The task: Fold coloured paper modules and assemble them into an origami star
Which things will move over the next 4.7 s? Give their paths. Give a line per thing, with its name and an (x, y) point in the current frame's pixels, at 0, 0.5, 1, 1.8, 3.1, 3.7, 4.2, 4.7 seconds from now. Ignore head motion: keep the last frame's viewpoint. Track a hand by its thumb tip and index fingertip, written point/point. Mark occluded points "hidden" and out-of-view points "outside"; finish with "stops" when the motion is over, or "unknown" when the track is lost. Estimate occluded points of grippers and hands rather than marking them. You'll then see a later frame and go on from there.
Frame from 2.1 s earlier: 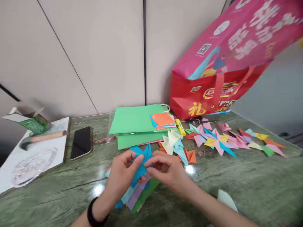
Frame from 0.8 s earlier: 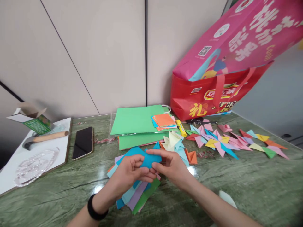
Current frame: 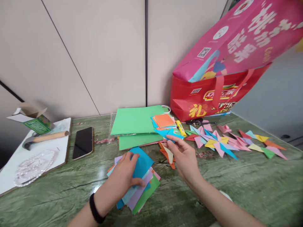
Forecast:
folded blue origami module: (169, 134) (155, 141) stops
blue square paper sheet: (141, 161) (141, 158) (145, 159) (141, 157) (148, 157) (148, 160) stops
left hand: (142, 181)/(142, 161) (140, 174)/(143, 164) (141, 158)/(145, 157) (134, 152)/(131, 138) (144, 155)/(144, 147) (145, 156)/(144, 150) (144, 155)/(144, 150) (144, 155)/(142, 147)
right hand: (168, 140)/(168, 137) (157, 151)/(156, 149) (151, 163)/(148, 159) (148, 171)/(152, 170) (157, 153)/(156, 151) (157, 154)/(156, 153) (155, 156)/(152, 152) (155, 155)/(153, 152)

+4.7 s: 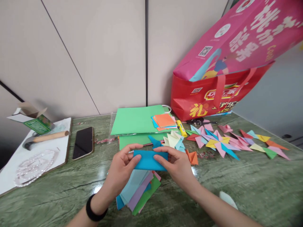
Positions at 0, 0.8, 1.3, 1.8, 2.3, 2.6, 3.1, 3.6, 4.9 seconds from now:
left hand: (144, 155)/(143, 147) (144, 155)/(143, 150) (144, 154)/(142, 149) (143, 154)/(142, 150) (143, 155)/(143, 151) (144, 156)/(144, 152) (146, 159)/(146, 154) (146, 160)/(150, 157) (143, 156)/(145, 151)
right hand: (155, 155)/(154, 152) (156, 155)/(155, 150) (156, 155)/(154, 152) (156, 155)/(154, 152) (156, 154)/(153, 152) (155, 155)/(153, 154) (155, 156)/(152, 156) (154, 157)/(152, 155) (149, 164)/(153, 156)

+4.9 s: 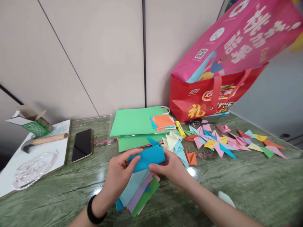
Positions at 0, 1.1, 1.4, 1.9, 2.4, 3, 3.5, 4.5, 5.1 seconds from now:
blue square paper sheet: (148, 158) (146, 156) (144, 154) (147, 164) (148, 160) (148, 159) (149, 157) stops
left hand: (141, 158)/(144, 152) (138, 155)/(140, 150) (136, 153)/(138, 148) (143, 159)/(147, 156) (147, 159)/(146, 150) (152, 167)/(148, 159) (150, 162)/(149, 161) (148, 161)/(149, 159) unknown
right hand: (148, 165)/(151, 157) (153, 159)/(156, 157) (154, 156)/(157, 154) (152, 163)/(150, 163) (153, 160)/(151, 157) (153, 160)/(151, 157) (155, 157)/(153, 154) stops

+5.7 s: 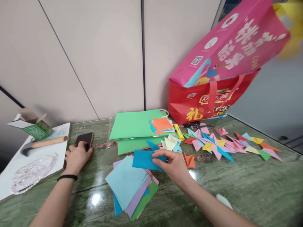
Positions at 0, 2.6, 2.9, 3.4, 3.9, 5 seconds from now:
blue square paper sheet: (148, 160) (148, 161) (147, 162) (144, 167) (144, 160) (143, 161)
left hand: (93, 146)/(84, 143) (89, 146)/(80, 162) (127, 149)/(125, 142) (142, 165)/(143, 157) (138, 161)/(140, 153) (147, 171)/(143, 167)
right hand: (154, 160)/(152, 157) (153, 160)/(152, 157) (152, 161)/(151, 159) (149, 167)/(148, 162) (144, 172)/(147, 158) (146, 169)/(150, 164)

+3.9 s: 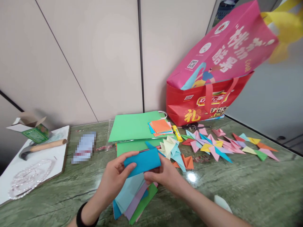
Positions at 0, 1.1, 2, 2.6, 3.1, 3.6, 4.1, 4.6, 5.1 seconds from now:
left hand: (137, 163)/(139, 155) (145, 173)/(142, 169) (146, 171)/(146, 158) (144, 169)/(142, 163) (143, 173)/(139, 174) (135, 157)/(142, 170) (132, 155)/(144, 168) (131, 154)/(140, 166) (134, 158)/(141, 165)
right hand: (143, 175)/(146, 160) (145, 171)/(148, 166) (148, 164)/(152, 159) (150, 165)/(151, 156) (156, 151)/(155, 150) (152, 160)/(148, 152) (154, 160)/(149, 157) (148, 167)/(149, 164) (151, 162)/(150, 163)

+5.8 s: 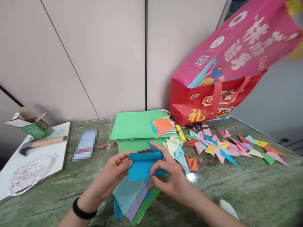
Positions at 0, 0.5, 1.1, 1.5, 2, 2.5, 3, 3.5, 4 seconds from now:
blue square paper sheet: (144, 165) (144, 164) (144, 158) (145, 156) (149, 160) (150, 160) (152, 173) (148, 166) (151, 168)
left hand: (136, 160)/(140, 153) (140, 161)/(142, 160) (140, 161)/(143, 160) (141, 161)/(145, 157) (146, 166)/(149, 163) (146, 168)/(149, 160) (146, 169)/(145, 161) (145, 164)/(143, 156) (149, 170)/(148, 163)
right hand: (155, 177)/(151, 178) (155, 174)/(151, 175) (145, 183)/(147, 182) (145, 178)/(145, 182) (151, 165)/(152, 169) (151, 167)/(157, 166) (148, 170)/(157, 147) (159, 159)/(159, 164) (149, 170)/(151, 169)

